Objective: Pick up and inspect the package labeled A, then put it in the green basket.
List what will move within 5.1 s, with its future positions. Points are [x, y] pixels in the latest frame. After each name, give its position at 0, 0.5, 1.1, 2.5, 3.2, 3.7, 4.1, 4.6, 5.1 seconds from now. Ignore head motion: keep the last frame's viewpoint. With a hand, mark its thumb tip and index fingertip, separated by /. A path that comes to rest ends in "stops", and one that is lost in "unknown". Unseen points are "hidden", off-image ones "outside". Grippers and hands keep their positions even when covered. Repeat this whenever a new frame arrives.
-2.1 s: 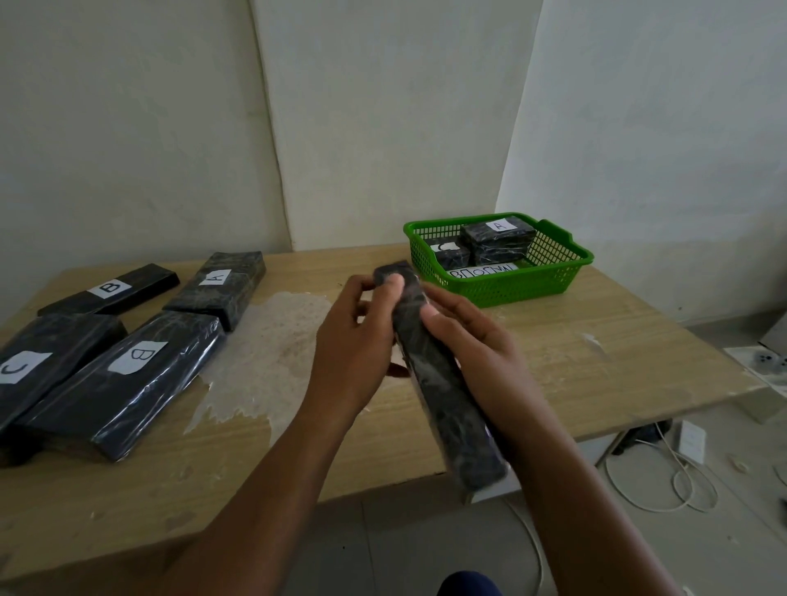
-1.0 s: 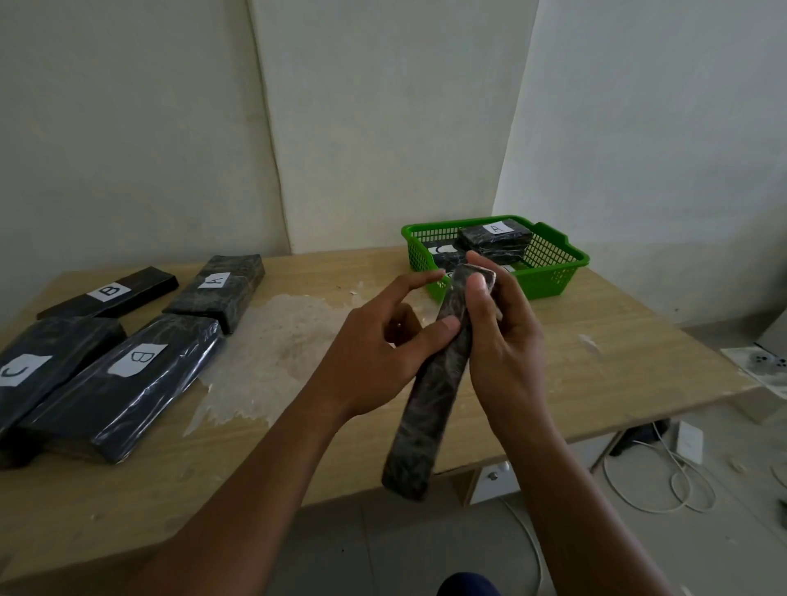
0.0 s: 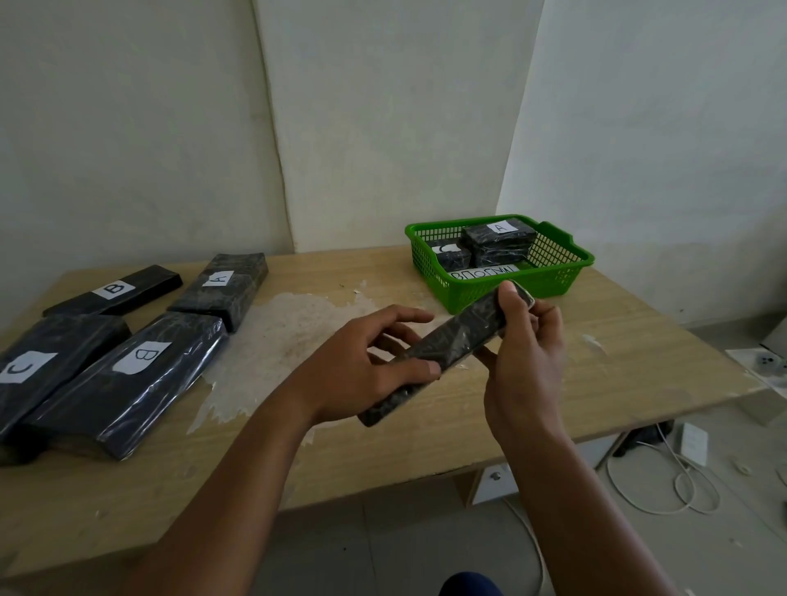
slim black package labeled A: [445, 348] [445, 315] [432, 322] [439, 321] [453, 330] [438, 348] [438, 334] [428, 323] [424, 328]
left hand: [446, 359]/[437, 313] [393, 306]/[390, 306] [412, 293]/[408, 323] [431, 276]/[410, 287] [448, 288]/[431, 316] [438, 300]/[445, 296] [429, 293]/[436, 290] [415, 299]/[428, 274] [419, 279]/[395, 236]
right hand: [504, 286]/[508, 301] [527, 294]/[513, 298] [449, 300]/[448, 269] [485, 287]/[450, 294] [474, 296]/[455, 281] [456, 302]/[443, 303] [477, 291]/[434, 268] [441, 308]/[449, 266] [432, 350]/[448, 262]

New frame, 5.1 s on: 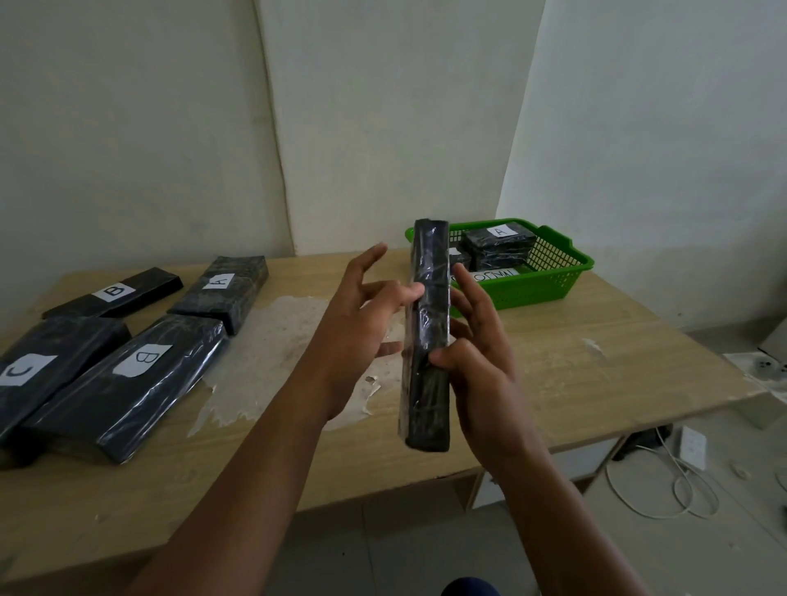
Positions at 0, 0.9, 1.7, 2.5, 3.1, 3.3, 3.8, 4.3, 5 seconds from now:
slim black package labeled A: [427, 332] [411, 404] [417, 334] [426, 386] [418, 400] [437, 374] [422, 396] [429, 397] [409, 343]
left hand: [422, 283]/[398, 240] [421, 284]/[419, 287] [408, 310]/[395, 282] [444, 333]/[443, 261] [439, 294]/[435, 284] [419, 292]/[403, 253] [423, 293]/[424, 267] [419, 283]/[421, 284] [391, 298]/[369, 254]
right hand: [435, 353]/[450, 265] [437, 291]/[425, 299] [423, 333]/[438, 317] [461, 301]/[445, 270] [456, 296]/[433, 289] [478, 290]/[468, 255] [448, 303]/[447, 284] [445, 303]/[442, 283] [425, 339]/[430, 329]

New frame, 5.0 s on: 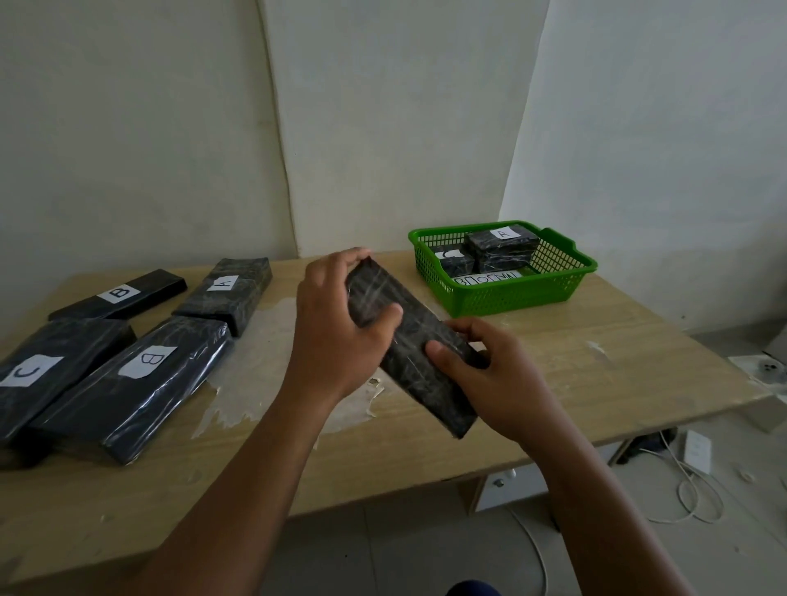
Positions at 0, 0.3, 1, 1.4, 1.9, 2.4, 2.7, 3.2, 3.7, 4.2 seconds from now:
slim black package labeled A: [413, 345] [421, 337] [407, 360] [412, 397] [412, 398] [419, 383] [398, 376] [414, 385] [417, 322] [450, 309]
left hand: [395, 300]/[373, 256] [394, 304]/[369, 271] [407, 298]/[399, 294] [415, 288]/[424, 281] [419, 299]/[416, 297] [409, 280]/[394, 272] [431, 295]/[437, 302] [422, 326]/[434, 323] [386, 282]/[353, 278] [428, 329]/[418, 270]
right hand: [429, 341]/[434, 331] [445, 330]/[483, 296] [455, 309]/[460, 294] [456, 306]/[442, 285] [445, 307]/[438, 294] [439, 304]/[448, 273] [442, 283]/[452, 275] [452, 282]/[452, 276] [443, 308]/[447, 308] [468, 282]/[466, 288]

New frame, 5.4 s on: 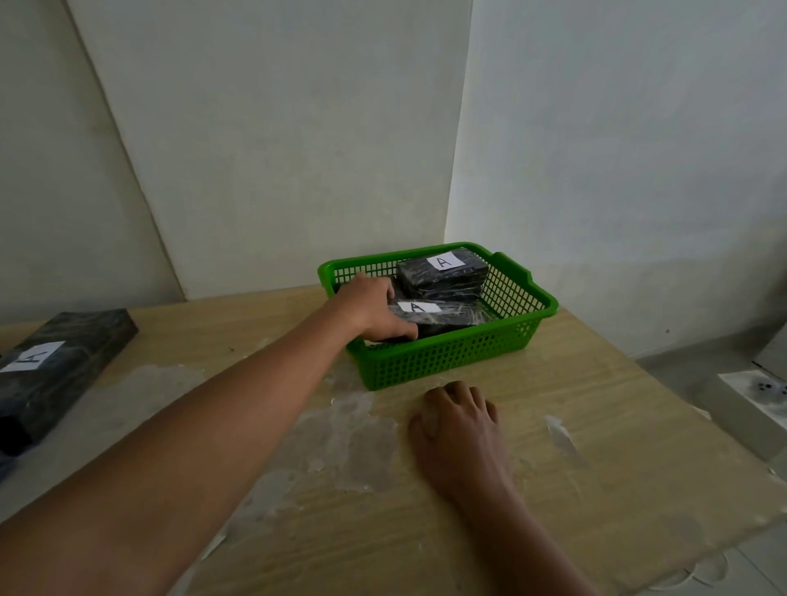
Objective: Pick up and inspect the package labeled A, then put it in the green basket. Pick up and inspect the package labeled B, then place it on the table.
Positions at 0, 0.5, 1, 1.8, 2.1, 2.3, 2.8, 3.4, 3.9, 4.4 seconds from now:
slim black package labeled A: [433, 316] [430, 328] [424, 331] [411, 330] stops
large black package labeled B: outside outside outside outside outside outside outside [49, 508] [122, 511] [134, 537]
left hand: [418, 333]/[391, 297] [401, 346]/[381, 319] [372, 348]/[375, 322] [397, 311]/[398, 291] [338, 328]/[341, 324] [285, 399]/[290, 397] [23, 550]/[36, 535] outside outside outside
right hand: [414, 411]/[424, 396] [414, 409]/[424, 393] [413, 410]/[424, 392] [410, 413]/[426, 393] [418, 415]/[429, 408] [401, 448]/[411, 435] [99, 592]/[148, 536] outside/[37, 533] outside outside

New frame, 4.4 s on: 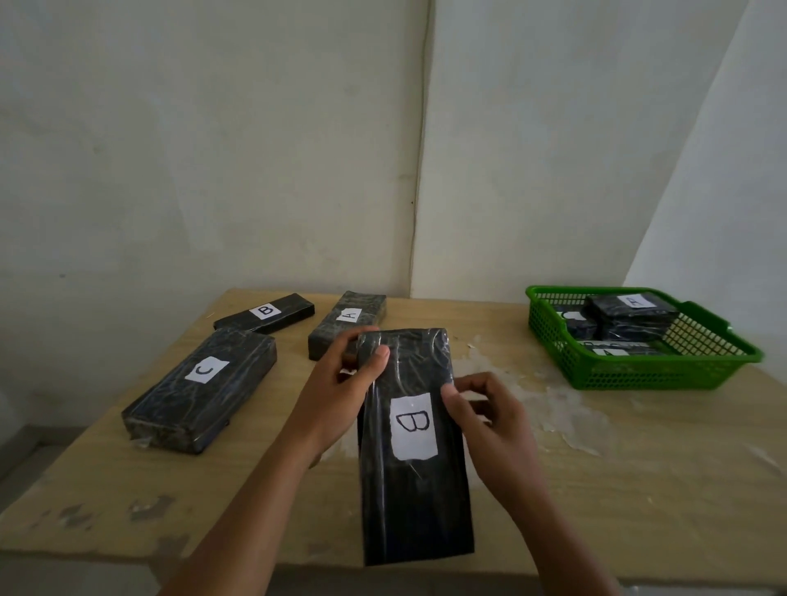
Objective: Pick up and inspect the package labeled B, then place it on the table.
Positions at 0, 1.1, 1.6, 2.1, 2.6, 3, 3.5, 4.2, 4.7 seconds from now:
large black package labeled B: [413, 442] [471, 421] [489, 405] [472, 440] [504, 461] [506, 463] [500, 391] [495, 406] [489, 384]
left hand: [389, 344]/[389, 327] [417, 315]/[410, 328] [438, 368]/[402, 327] [504, 385]/[496, 325] [513, 343]/[505, 327] [512, 342]/[502, 345] [485, 321]/[496, 304] [499, 358]/[494, 348] [486, 323]/[465, 326]
right hand: [445, 386]/[447, 393] [508, 413]/[496, 392] [544, 378]/[554, 367] [513, 372]/[536, 344] [550, 369]/[551, 339] [551, 363]/[551, 357] [581, 334]/[541, 330] [515, 350]/[514, 346] [534, 357]/[517, 348]

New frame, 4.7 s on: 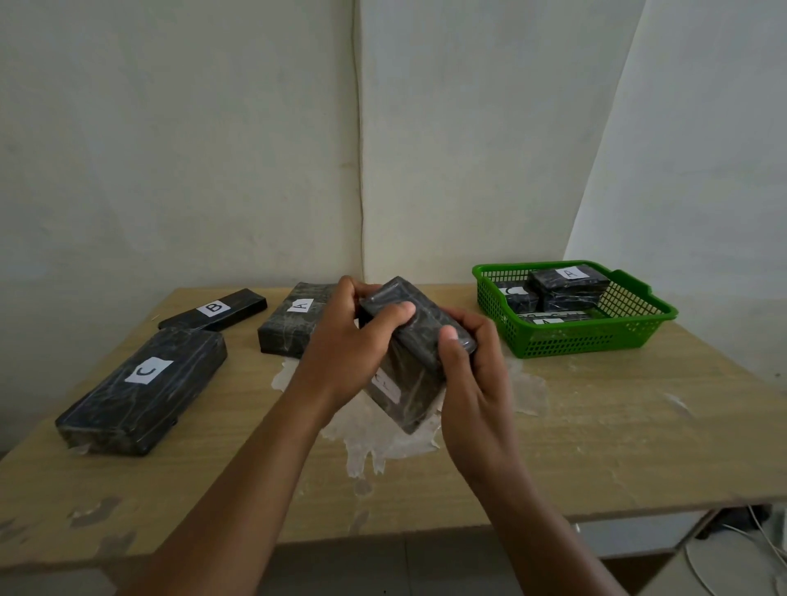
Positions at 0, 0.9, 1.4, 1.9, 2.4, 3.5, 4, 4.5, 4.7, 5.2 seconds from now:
large black package labeled B: [412, 354] [428, 382] [421, 367] [419, 399] [404, 413] [419, 298] [423, 296] [418, 317] [424, 335] [422, 350]
left hand: [407, 298]/[390, 303] [438, 323]/[424, 358] [417, 306]/[418, 329] [460, 367]/[431, 278] [415, 306]/[407, 289] [433, 316]/[400, 285] [429, 341]/[400, 274] [405, 292]/[387, 237] [428, 327]/[399, 246] [413, 321]/[416, 286]
right hand: [445, 324]/[433, 318] [444, 329]/[444, 320] [460, 319]/[442, 303] [470, 287]/[451, 273] [428, 313]/[420, 281] [430, 341]/[434, 293] [429, 330]/[439, 283] [444, 316]/[437, 277] [459, 309]/[425, 287] [450, 308]/[417, 311]

